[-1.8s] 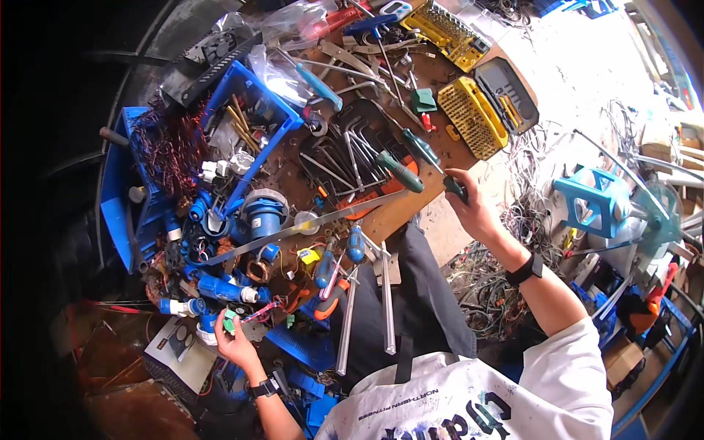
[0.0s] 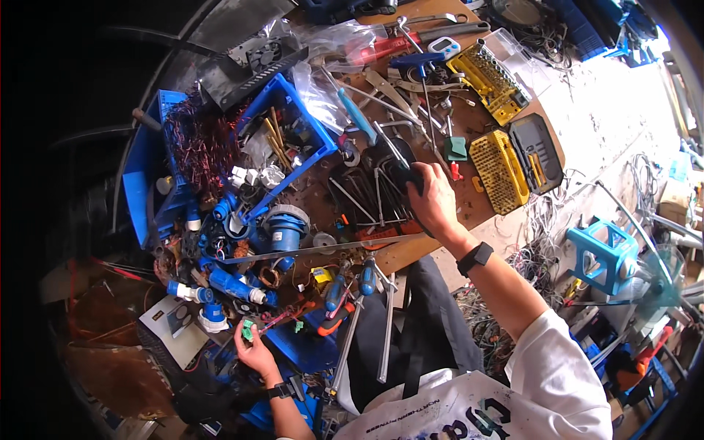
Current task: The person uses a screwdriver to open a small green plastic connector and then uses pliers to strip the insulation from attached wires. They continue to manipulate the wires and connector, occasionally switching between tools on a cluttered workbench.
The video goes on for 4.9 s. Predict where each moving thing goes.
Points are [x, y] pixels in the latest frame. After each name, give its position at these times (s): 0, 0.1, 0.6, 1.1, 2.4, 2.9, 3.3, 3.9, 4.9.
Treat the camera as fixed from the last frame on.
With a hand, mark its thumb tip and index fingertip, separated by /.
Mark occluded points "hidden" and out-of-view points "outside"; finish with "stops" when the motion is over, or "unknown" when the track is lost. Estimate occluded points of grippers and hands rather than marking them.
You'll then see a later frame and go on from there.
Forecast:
green connector with red and blue wire harness: [252, 329] [252, 329] [253, 331] [253, 330] [251, 332] [251, 333] [251, 334] [248, 333] [237, 341]
left hand: [252, 326]/[242, 321] [253, 325]/[242, 321] [255, 327]/[245, 323] [254, 328]/[244, 324] [251, 326]/[243, 323] [252, 328]/[242, 325] [253, 329]/[243, 325] [249, 331]/[239, 326] [238, 339]/[228, 336]
right hand: [411, 184]/[418, 166] [412, 184]/[420, 165] [413, 179]/[417, 158] [412, 173]/[421, 152] [447, 244]/[449, 225] [443, 247]/[442, 231] [424, 265]/[420, 257] [410, 253]/[408, 246] [346, 216]/[340, 214]

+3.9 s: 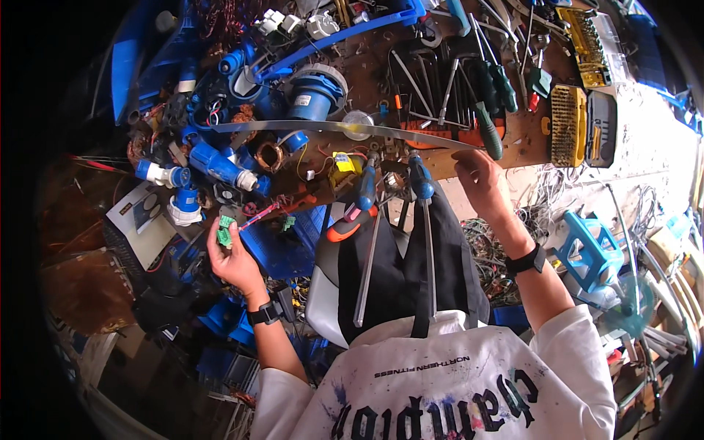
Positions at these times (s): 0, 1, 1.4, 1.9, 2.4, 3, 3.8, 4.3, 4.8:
green connector with red and blue wire harness: [229, 229] [213, 239] [214, 246] [214, 241] [213, 215] [217, 199] [204, 199] [208, 201] [200, 206]
screwdriver with translucent red handle: [360, 206] [360, 206] [360, 206] [360, 206] [360, 206] [363, 207] [397, 194] [389, 200] [375, 250]
left hand: [231, 225]/[218, 218] [214, 236]/[202, 231] [216, 244]/[202, 239] [213, 237]/[202, 231] [218, 209]/[203, 201] [228, 195]/[211, 183] [214, 193]/[199, 182] [218, 196]/[202, 185] [210, 202]/[194, 190]
right hand: [461, 166]/[459, 158] [393, 102]/[384, 98] [393, 101]/[386, 99] [388, 96]/[383, 84] [498, 223]/[497, 197] [326, 223]/[344, 205] [371, 208]/[385, 207] [357, 226]/[372, 218] [342, 328]/[345, 312]

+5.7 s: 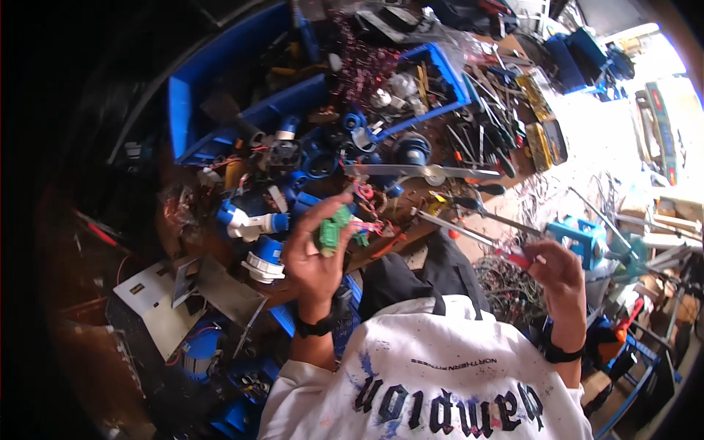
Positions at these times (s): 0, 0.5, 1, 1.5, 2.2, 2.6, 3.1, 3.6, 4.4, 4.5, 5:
green connector with red and blue wire harness: [338, 225] [338, 215] [374, 222] [405, 241] [412, 241] [413, 240] [419, 246] [424, 249] [395, 238] [391, 220] [359, 156]
screwdriver with translucent red handle: [492, 244] [560, 217] [513, 212] [487, 211] [478, 210] [485, 208] [499, 208] stops
left hand: [354, 226]/[337, 203] [341, 216]/[327, 198] [366, 218]/[350, 206] [398, 238]/[377, 233] [407, 240]/[386, 235] [407, 239]/[387, 232] [414, 245]/[392, 243] [422, 253]/[395, 252] [383, 227]/[371, 220] [384, 209]/[374, 201] [367, 164]/[342, 154]
right hand: [535, 266]/[531, 251] [589, 240]/[587, 228] [542, 218]/[539, 211] [509, 214]/[506, 210] [495, 214]/[496, 209] [507, 210]/[506, 205] [522, 209]/[521, 204] [520, 207]/[521, 204] [520, 207]/[516, 203] stops

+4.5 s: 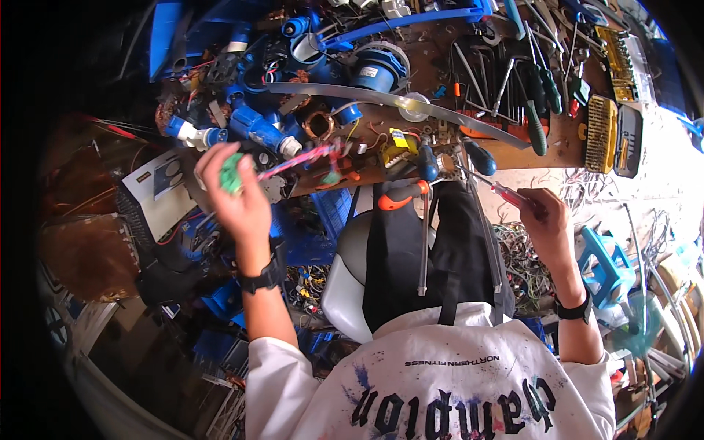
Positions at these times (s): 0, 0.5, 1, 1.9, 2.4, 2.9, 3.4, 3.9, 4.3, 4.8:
green connector with red and blue wire harness: [235, 174] [287, 71] stops
screwdriver with translucent red handle: [496, 187] [496, 187] [494, 185] [497, 190] [499, 196] [491, 192] [487, 189] [484, 189] [481, 191] [555, 189]
round file with orange and grey handle: [420, 188] [420, 188] [418, 189] [436, 187] [435, 187] [442, 186] [450, 186] stops
left hand: [245, 154]/[233, 143] [301, 80]/[271, 67] [400, 212]/[392, 199] [436, 209]/[425, 189] [432, 211]/[420, 187] [449, 219]/[436, 187] [453, 226]/[455, 192] stops
right hand: [527, 205]/[523, 195] [524, 206]/[521, 196] [525, 205]/[518, 191] [517, 203]/[513, 192] [523, 213]/[516, 202] [507, 206]/[508, 194] [503, 207]/[505, 196] [497, 207]/[499, 199] [492, 209]/[494, 196] [579, 207]/[570, 196]

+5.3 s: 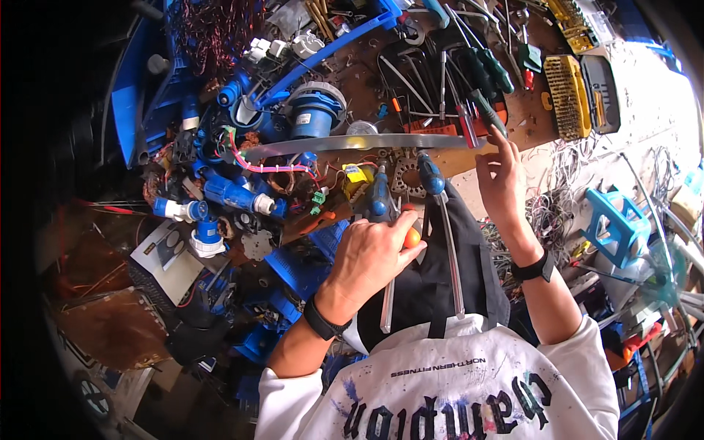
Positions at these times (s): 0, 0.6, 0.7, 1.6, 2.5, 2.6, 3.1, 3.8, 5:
green connector with red and blue wire harness: [230, 140] [230, 140] [230, 140] [230, 140] [230, 140] [230, 140] [230, 140] [230, 140] [246, 133]
round file with orange and grey handle: [409, 212] [410, 215] [410, 214] [389, 233] [308, 253] [305, 252] [297, 235] [234, 264] [564, 398]
left hand: [420, 248]/[414, 216] [404, 251]/[417, 221] [403, 251]/[417, 221] [359, 281]/[351, 245] [262, 293]/[269, 258] [260, 289]/[273, 258] [259, 269]/[287, 257] [215, 306]/[258, 310] [259, 122]/[255, 132]
right hand: [484, 157]/[494, 130] [427, 200]/[423, 197] [425, 198]/[422, 196] [424, 194]/[423, 192] [426, 191]/[429, 187] [427, 192]/[430, 189] [437, 202]/[436, 197] [576, 391]/[592, 361] [516, 399]/[523, 390]

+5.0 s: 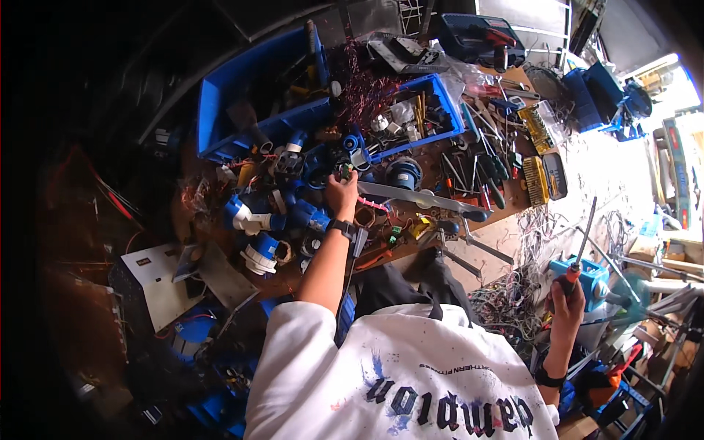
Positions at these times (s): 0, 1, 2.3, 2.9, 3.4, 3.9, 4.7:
green connector with red and blue wire harness: [347, 175] [294, 213] [248, 280] [248, 269] [251, 271] [267, 266] [271, 272]
round file with orange and grey handle: [575, 267] [561, 260] [418, 184] [421, 181] [430, 122] [439, 97] [409, 100]
long steel ruler: [421, 199] [421, 199] [416, 198] [437, 181] [452, 105] [453, 62] [408, 97]
left hand: [354, 172]/[341, 180] [292, 209]/[293, 192] [267, 277]/[262, 276] [267, 264]/[262, 264] [275, 267]/[266, 264] [295, 260]/[285, 259] [304, 276]/[287, 264]
right hand: [556, 282]/[556, 281] [541, 280]/[542, 280] [425, 197]/[425, 187] [432, 181]/[423, 172] [442, 116]/[434, 109] [446, 83]/[439, 79] [412, 95]/[409, 92]

